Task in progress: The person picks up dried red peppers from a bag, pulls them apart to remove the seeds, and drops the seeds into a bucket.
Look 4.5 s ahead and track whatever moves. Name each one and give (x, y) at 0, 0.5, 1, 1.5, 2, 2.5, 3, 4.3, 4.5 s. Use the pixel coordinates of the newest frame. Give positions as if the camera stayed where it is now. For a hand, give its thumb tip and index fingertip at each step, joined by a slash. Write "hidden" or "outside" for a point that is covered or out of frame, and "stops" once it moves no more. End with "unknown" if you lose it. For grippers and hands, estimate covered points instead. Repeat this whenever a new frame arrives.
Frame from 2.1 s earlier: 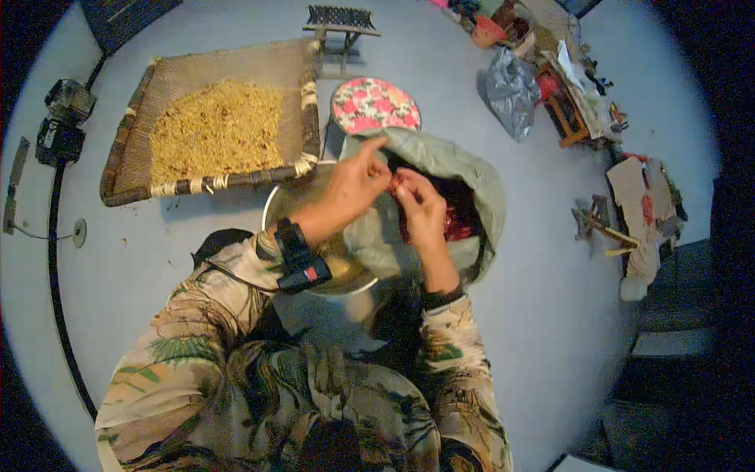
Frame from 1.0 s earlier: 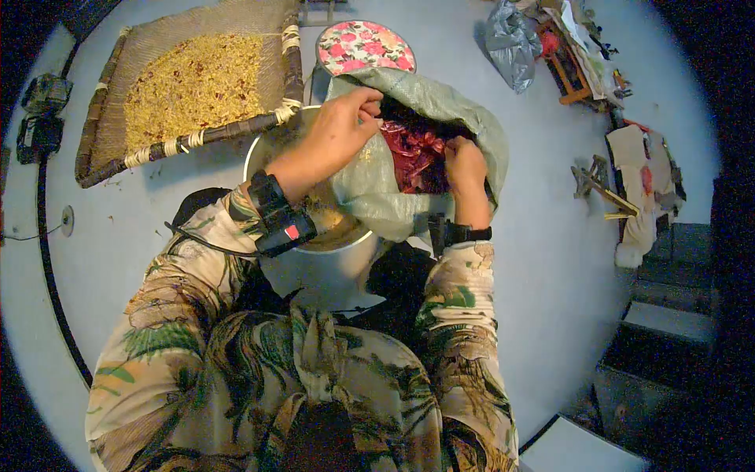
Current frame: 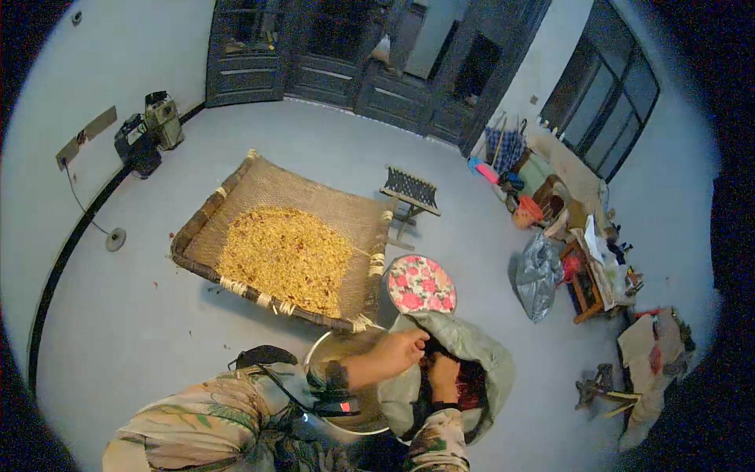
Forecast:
green woven sack: (448, 375) (448, 375) (448, 375) (448, 375) (448, 375) (442, 382) (441, 372) (455, 352) (453, 355)
left hand: (421, 352)/(425, 339) (426, 357)/(429, 343) (427, 365)/(430, 346) (435, 361)/(441, 336) (430, 364)/(440, 341) (417, 351)/(427, 330) (410, 343)/(412, 310) (423, 318)/(427, 295) (423, 317)/(425, 294)
right hand: (427, 355)/(432, 346) (456, 371)/(461, 366) (450, 367)/(453, 364) (443, 364)/(444, 361) (442, 369)/(442, 366) (459, 373)/(463, 368) (455, 330)/(461, 336) (431, 347)/(431, 347) (448, 361)/(449, 360)

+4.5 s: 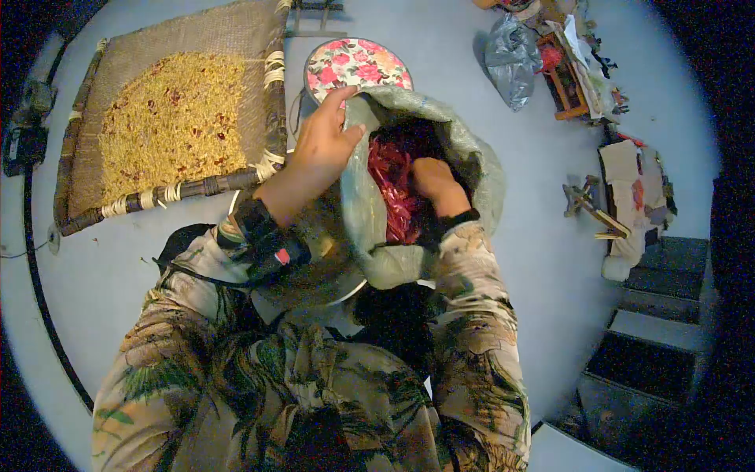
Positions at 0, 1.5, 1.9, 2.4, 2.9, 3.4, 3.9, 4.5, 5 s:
green woven sack: (420, 183) (418, 201) stops
left hand: (356, 129)/(352, 92) (390, 167)/(400, 120) (393, 166)/(391, 114) (397, 173)/(391, 121) (398, 172)/(397, 121) (398, 174)/(396, 128) (375, 150)/(376, 117) (374, 143)/(374, 120) (371, 141)/(372, 116)
right hand: (418, 176)/(418, 174) (401, 177)/(406, 153) (405, 176)/(407, 160) (408, 175)/(406, 163) (418, 174)/(410, 164) (416, 170)/(411, 170) (439, 175)/(441, 169) (385, 181)/(387, 165) (389, 152)/(399, 140)

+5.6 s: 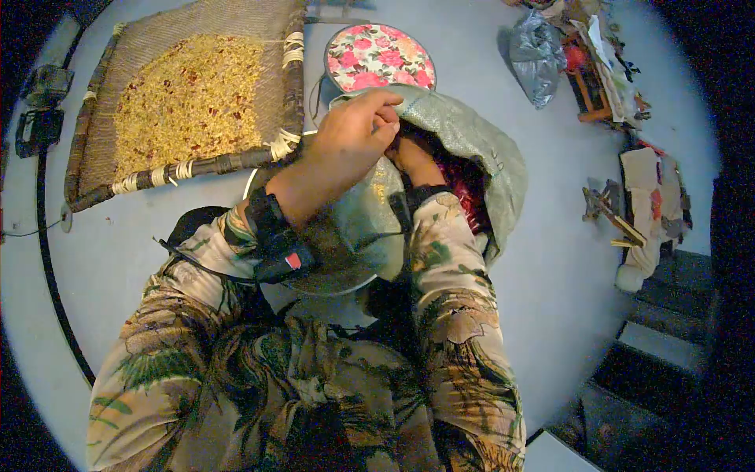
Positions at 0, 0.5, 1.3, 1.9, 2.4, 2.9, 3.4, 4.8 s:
left hand: (394, 127)/(396, 102) (398, 140)/(400, 117) (409, 165)/(414, 138) (407, 166)/(415, 142) (420, 174)/(424, 151) (416, 169)/(420, 145) (397, 136)/(398, 110) (400, 131)/(401, 108)
right hand: (377, 145)/(386, 124) (449, 176)/(459, 156) (449, 183)/(466, 157) (470, 171)/(463, 161) (465, 172)/(453, 165) (466, 170)/(459, 170) (484, 172)/(487, 166) (426, 160)/(430, 154)

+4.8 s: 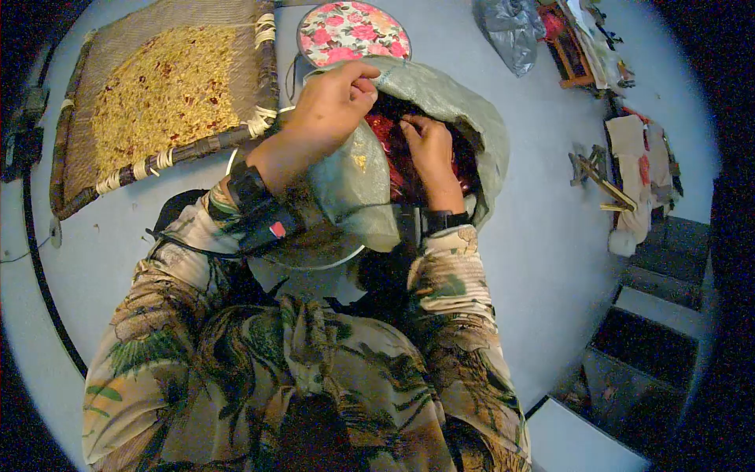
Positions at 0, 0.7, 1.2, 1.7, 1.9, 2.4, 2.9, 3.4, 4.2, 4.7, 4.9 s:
left hand: (372, 96)/(373, 74) (384, 114)/(391, 85) (372, 103)/(371, 76) (341, 116)/(326, 58) (340, 132)/(331, 65) (352, 114)/(369, 71) (351, 164)/(365, 155) (362, 179)/(379, 171) (360, 181)/(372, 174) (353, 185)/(370, 174) (357, 170)/(375, 151)
right hand: (403, 126)/(407, 120) (395, 131)/(402, 125) (432, 136)/(444, 127) (392, 165)/(401, 141) (392, 170)/(395, 141) (397, 161)/(393, 139) (454, 137)/(461, 137) (395, 157)/(391, 135) (401, 163)/(400, 140) (469, 141)/(478, 134) (476, 138)/(487, 135)

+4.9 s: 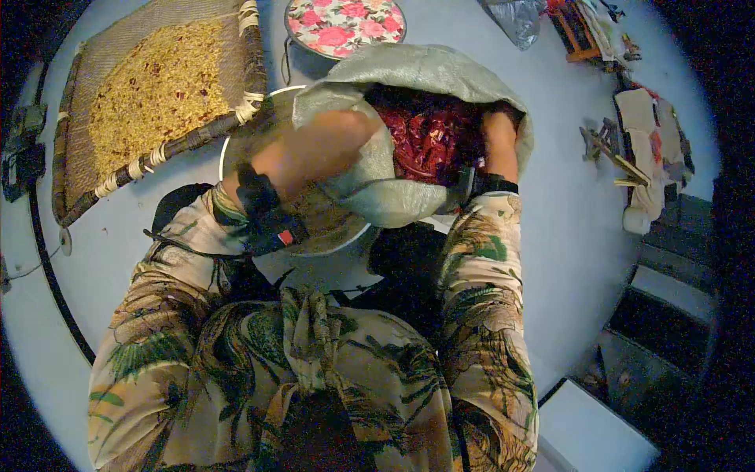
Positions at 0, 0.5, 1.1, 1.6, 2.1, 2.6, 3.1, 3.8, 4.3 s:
left hand: (352, 147)/(371, 126) (367, 106)/(380, 63) (364, 108)/(377, 72) (362, 114)/(376, 78) (360, 112)/(373, 77) (361, 105)/(374, 69) (357, 101)/(377, 57) (355, 101)/(370, 56) (359, 126)/(362, 86)
right hand: (480, 109)/(491, 105) (437, 117)/(438, 108) (434, 121)/(431, 114) (414, 133)/(417, 130) (423, 125)/(425, 119) (456, 107)/(455, 98) (453, 109)/(449, 93) (403, 98)/(409, 91) (390, 136)/(401, 133)

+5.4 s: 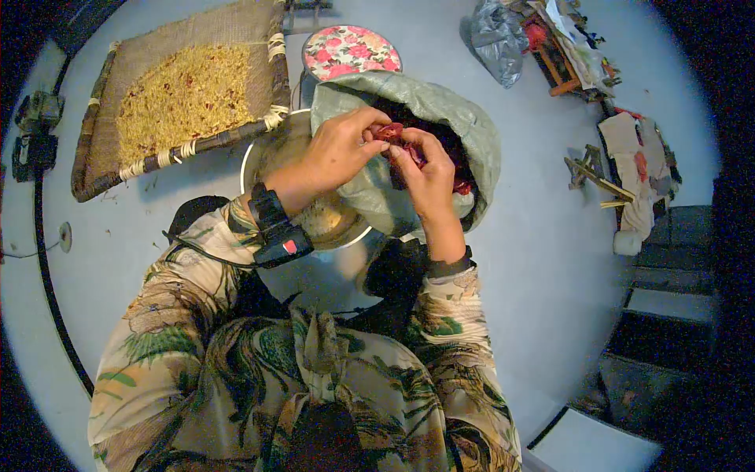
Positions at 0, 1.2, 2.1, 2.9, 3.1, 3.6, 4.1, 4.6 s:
small bunch of dried red peppers: (395, 138) (383, 146) (397, 149) (390, 144) (389, 154) (395, 156) (397, 150) (398, 147)
left hand: (384, 145)/(386, 123) (380, 150)/(380, 134) (389, 150)/(386, 120) (383, 141)/(383, 117) (382, 143)/(382, 118) (385, 140)/(387, 113) stops
right hand: (395, 150)/(407, 137) (386, 155)/(390, 141) (405, 144)/(408, 132) (400, 141)/(402, 136) (401, 146)/(399, 142) (402, 142)/(400, 135) stops

